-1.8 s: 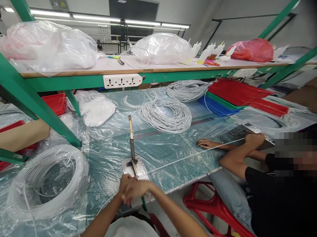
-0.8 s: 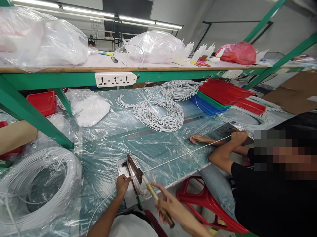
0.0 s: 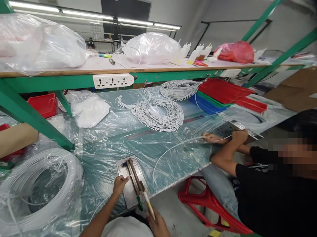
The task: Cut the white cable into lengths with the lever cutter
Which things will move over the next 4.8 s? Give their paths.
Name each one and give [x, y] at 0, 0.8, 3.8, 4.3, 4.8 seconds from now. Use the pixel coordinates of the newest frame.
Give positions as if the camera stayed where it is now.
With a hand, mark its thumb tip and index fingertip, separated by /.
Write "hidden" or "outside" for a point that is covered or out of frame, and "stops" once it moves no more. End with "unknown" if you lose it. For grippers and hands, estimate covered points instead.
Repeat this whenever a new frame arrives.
cutter lever with wooden handle: [148, 201] [123, 135] stops
white cable: [125, 180] [102, 184] [89, 212] [122, 193] [127, 181]
left hand: [129, 176]/[123, 183] [101, 173]/[104, 178] unknown
right hand: [146, 213]/[145, 207] [123, 128]/[122, 126] [87, 207]/[81, 221] unknown

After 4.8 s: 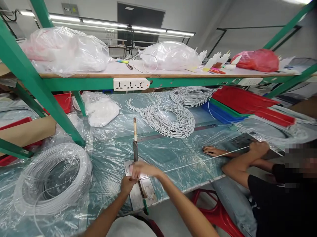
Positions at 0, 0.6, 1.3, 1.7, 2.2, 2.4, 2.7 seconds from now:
cutter lever with wooden handle: [135, 136] [143, 141] [159, 205] [149, 170] [141, 139] [136, 137] [135, 136]
white cable: [136, 180] [136, 181] [134, 180] [132, 178] [126, 186] [123, 184] [110, 168]
left hand: [139, 177]/[134, 184] [137, 178]/[132, 184] [138, 177]/[132, 183] [135, 175]/[131, 182] [132, 183]/[130, 188] [127, 178]/[127, 180] [107, 150]/[107, 151]
right hand: [129, 167]/[130, 170] [149, 129]/[142, 139] [157, 211]/[156, 214] unknown

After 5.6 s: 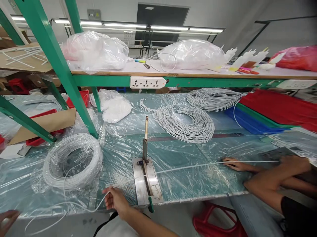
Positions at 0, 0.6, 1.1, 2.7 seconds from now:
cutter lever with wooden handle: [146, 134] [146, 134] [146, 134] [161, 203]
white cable: [110, 192] [143, 183] hidden [139, 173]
right hand: [108, 181]/[103, 194] [99, 184]/[99, 192] [142, 161]/[142, 164] [162, 212]/[158, 207]

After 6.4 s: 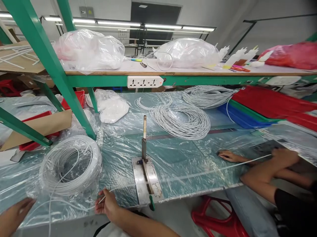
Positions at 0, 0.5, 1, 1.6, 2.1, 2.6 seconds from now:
cutter lever with wooden handle: [145, 133] [145, 133] [145, 133] [154, 144] [163, 197] [161, 200]
white cable: [105, 195] [145, 180] [145, 174] [144, 175] stops
right hand: [106, 187]/[99, 194] [99, 190]/[100, 200] [149, 146]/[148, 149] [161, 132]/[153, 140] [164, 202]/[162, 196] [161, 207]/[159, 200]

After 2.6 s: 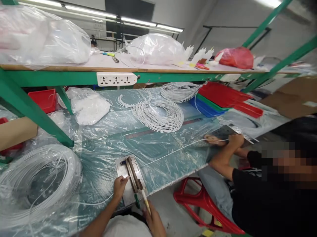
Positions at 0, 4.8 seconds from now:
cutter lever with wooden handle: [145, 199] [125, 133]
right hand: [144, 208]/[143, 200] [127, 118]/[122, 124]

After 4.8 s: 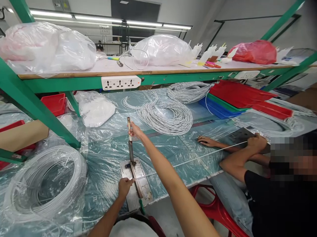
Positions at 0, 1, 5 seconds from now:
cutter lever with wooden handle: [130, 135] [152, 201] [129, 136]
white cable: [132, 180] [132, 180] [85, 210]
left hand: [136, 176]/[131, 186] [134, 177]/[128, 184] [49, 202]/[52, 205]
right hand: [132, 120]/[127, 125] [151, 208]/[150, 214] [89, 200]/[82, 214]

